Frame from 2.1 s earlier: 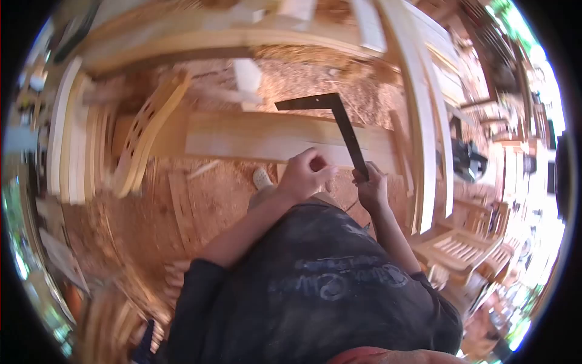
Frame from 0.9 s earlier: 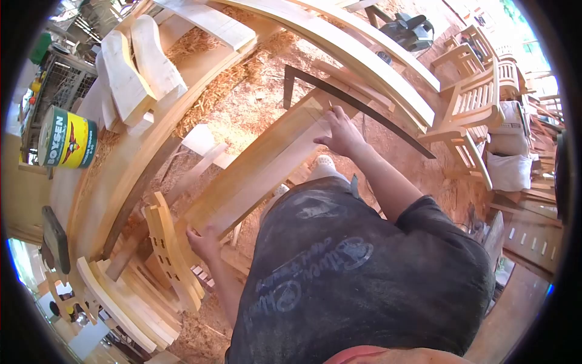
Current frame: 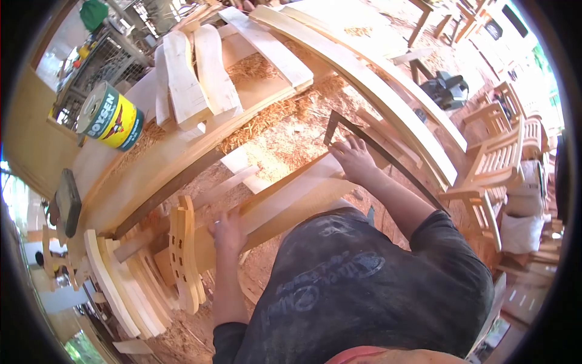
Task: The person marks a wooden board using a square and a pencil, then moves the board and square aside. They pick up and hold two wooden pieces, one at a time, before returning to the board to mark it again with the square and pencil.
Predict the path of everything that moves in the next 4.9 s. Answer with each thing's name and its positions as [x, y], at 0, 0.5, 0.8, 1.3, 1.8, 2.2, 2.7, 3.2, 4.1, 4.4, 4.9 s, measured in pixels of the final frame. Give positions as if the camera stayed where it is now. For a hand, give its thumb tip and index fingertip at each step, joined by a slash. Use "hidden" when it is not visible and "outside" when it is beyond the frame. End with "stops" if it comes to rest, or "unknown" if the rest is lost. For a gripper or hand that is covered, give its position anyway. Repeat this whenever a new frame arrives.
yellow pencil: hidden hidden hidden hidden hidden [364, 141] [452, 208] [487, 244] [503, 209] [526, 177] [522, 149]
pale wooden board: [284, 194] [283, 190] [268, 192] [275, 46] [260, 33] [272, 46] [272, 46] [272, 46] [272, 46] [272, 46] hidden
pencil-marked wooden board: [277, 185] [277, 185] [277, 185] [297, 186] [295, 187] [305, 183] [308, 186] [320, 184] [320, 184] hidden hidden
left hand: [242, 234]/[236, 209] [249, 219]/[248, 203] [214, 215]/[216, 198] [285, 200]/[275, 186] [288, 209]/[277, 193] [288, 207]/[281, 192] [340, 198]/[340, 184] [452, 230]/[453, 223] [487, 199]/[484, 194] [504, 165]/[501, 160] [512, 132]/[509, 130]
right hand: [343, 168]/[334, 150] [338, 174]/[328, 161] [340, 181]/[331, 158] [318, 104]/[329, 80] [283, 65]/[291, 49] [361, 145]/[364, 129] [411, 202]/[412, 199] [484, 243]/[485, 245] [502, 205]/[501, 203] [525, 169]/[525, 169] [520, 145]/[525, 146]

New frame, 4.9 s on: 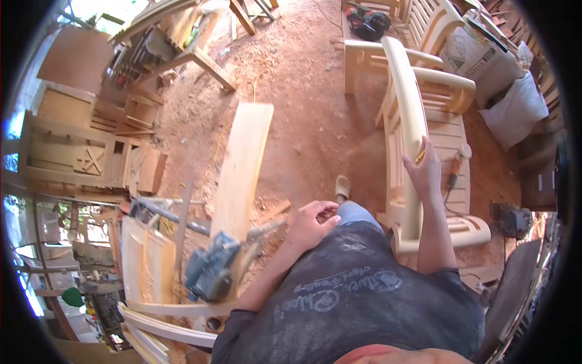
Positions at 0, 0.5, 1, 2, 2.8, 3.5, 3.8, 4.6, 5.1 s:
yellow pencil: [419, 157] [405, 99] [323, 13] hidden hidden hidden hidden hidden hidden
long yellowish wooden slat: hidden hidden hidden outside [128, 13] [125, 5] outside [177, 35] [257, 88]
left hand: [339, 219]/[335, 208] [341, 99]/[339, 94] [285, 39]/[284, 40] [158, 20]/[155, 20] [126, 26]/[126, 24] [129, 24]/[127, 25] [148, 18]/[147, 20] [197, 72]/[203, 76] [285, 122]/[293, 139]
right hand: [406, 158]/[425, 137] [398, 99]/[413, 82] [318, 14]/[320, 12] [237, 15]/[240, 16] [237, 39]/[238, 41] [243, 35]/[244, 37] [253, 25]/[255, 25] [208, 68]/[208, 71] [265, 101]/[261, 114]

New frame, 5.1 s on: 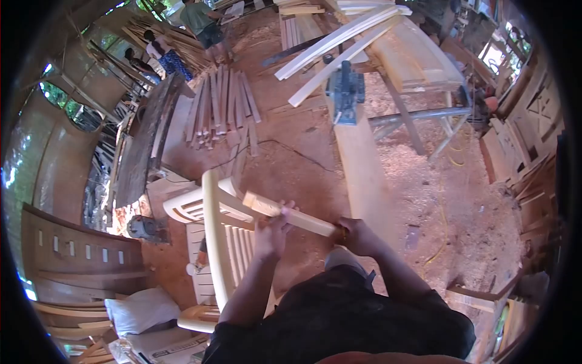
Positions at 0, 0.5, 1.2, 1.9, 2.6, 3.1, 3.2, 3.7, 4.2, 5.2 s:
yellow pencil: hidden hidden [269, 66] [288, 35] hidden hidden hidden hidden hidden [312, 23]
long yellowish wooden slat: [296, 217] [288, 131] [258, 52] [289, 27] [306, 25] [320, 34] [319, 34] [320, 37] [324, 40] [327, 42]
left hand: [285, 209]/[284, 203] [216, 141]/[215, 142] [207, 113]/[207, 113] [218, 128]/[218, 130] [232, 77]/[233, 78] [247, 53]/[248, 54] [254, 50]/[255, 51] [285, 29]/[286, 29] [275, 43]/[276, 45] [277, 40]/[279, 42]
right hand: [333, 241]/[335, 228] [309, 155]/[313, 147] [262, 67]/[268, 62] [288, 34]/[290, 30] [301, 27]/[303, 24] [313, 28]/[315, 26] [313, 28]/[316, 27] [313, 26]/[316, 26] [314, 26]/[316, 25] [310, 23]/[316, 21]

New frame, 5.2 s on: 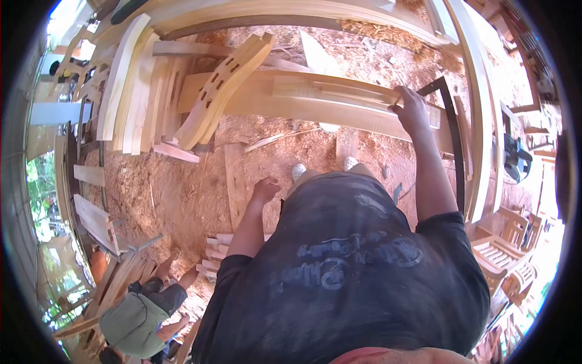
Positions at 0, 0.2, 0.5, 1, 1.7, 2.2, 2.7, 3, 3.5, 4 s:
yellow pencil: [396, 102] [400, 105] [395, 139] [386, 178] hidden hidden hidden hidden [466, 157] [467, 155]
long yellowish wooden slat: [359, 92] [361, 91] [367, 99] [367, 99] [367, 99] [367, 99] [367, 99] [367, 99] [367, 99] [374, 103]
left hand: [281, 187]/[276, 183] [283, 186]/[278, 182] [284, 190]/[281, 187] [295, 227]/[296, 227] [261, 192]/[260, 193] [282, 164]/[281, 163] [284, 172]/[280, 168] [296, 170]/[292, 164] [350, 150]/[349, 143] [370, 108]/[373, 90]
right hand: [391, 106]/[396, 90] [391, 103]/[399, 95] [360, 152]/[364, 153] [382, 166]/[386, 172] [376, 196]/[375, 200] [373, 195]/[374, 193] [382, 190]/[383, 191] [393, 186]/[393, 189] [466, 155]/[474, 151] [464, 156]/[472, 148]

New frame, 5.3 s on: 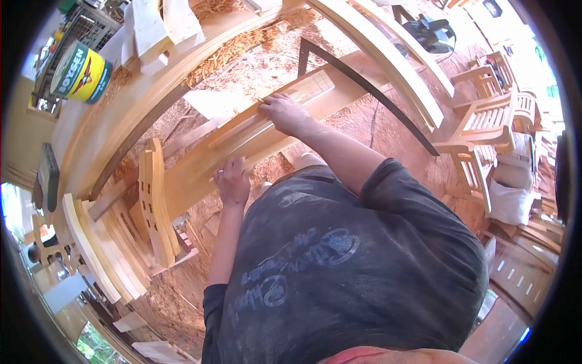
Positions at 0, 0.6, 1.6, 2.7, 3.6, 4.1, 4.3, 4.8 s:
yellow pencil: hidden hidden [265, 96] [265, 98] [270, 105] [335, 152] hidden hidden
long yellowish wooden slat: [259, 155] [263, 155] [269, 150] [269, 152] [270, 152] [273, 139] [267, 137] [351, 149]
short pinkish wooden slat: [286, 98] [281, 104] [241, 128] [246, 127] [243, 134] [303, 123] [341, 177] [383, 247]
left hand: [249, 171]/[243, 158] [248, 171]/[243, 159] [246, 171]/[242, 159] [247, 170]/[242, 159] [244, 171]/[243, 159] [244, 170]/[243, 157] [247, 170]/[243, 158] [357, 200]/[352, 187]
right hand: [275, 116]/[263, 111] [273, 114]/[263, 111] [271, 116]/[261, 109] [272, 115]/[262, 109] [267, 120]/[262, 113] [315, 151]/[327, 139] [340, 199]/[352, 195] [369, 255]/[374, 258]

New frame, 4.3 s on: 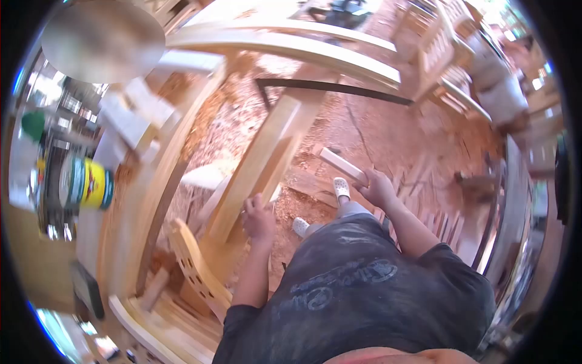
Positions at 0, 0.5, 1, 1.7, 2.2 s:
long yellowish wooden slat: [271, 175] [371, 140] [445, 84] [430, 24] [422, 0]
short pinkish wooden slat: [346, 167] [420, 211] [456, 157] [459, 51] [431, 0]
left hand: [268, 206]/[259, 197] [370, 176]/[359, 169] [452, 106]/[443, 106] [438, 32]/[436, 37] [431, 7]/[423, 7]
right hand: [356, 185]/[363, 176] [414, 224]/[419, 225] [452, 172]/[455, 170] [462, 63]/[464, 63] [442, 12]/[442, 10]

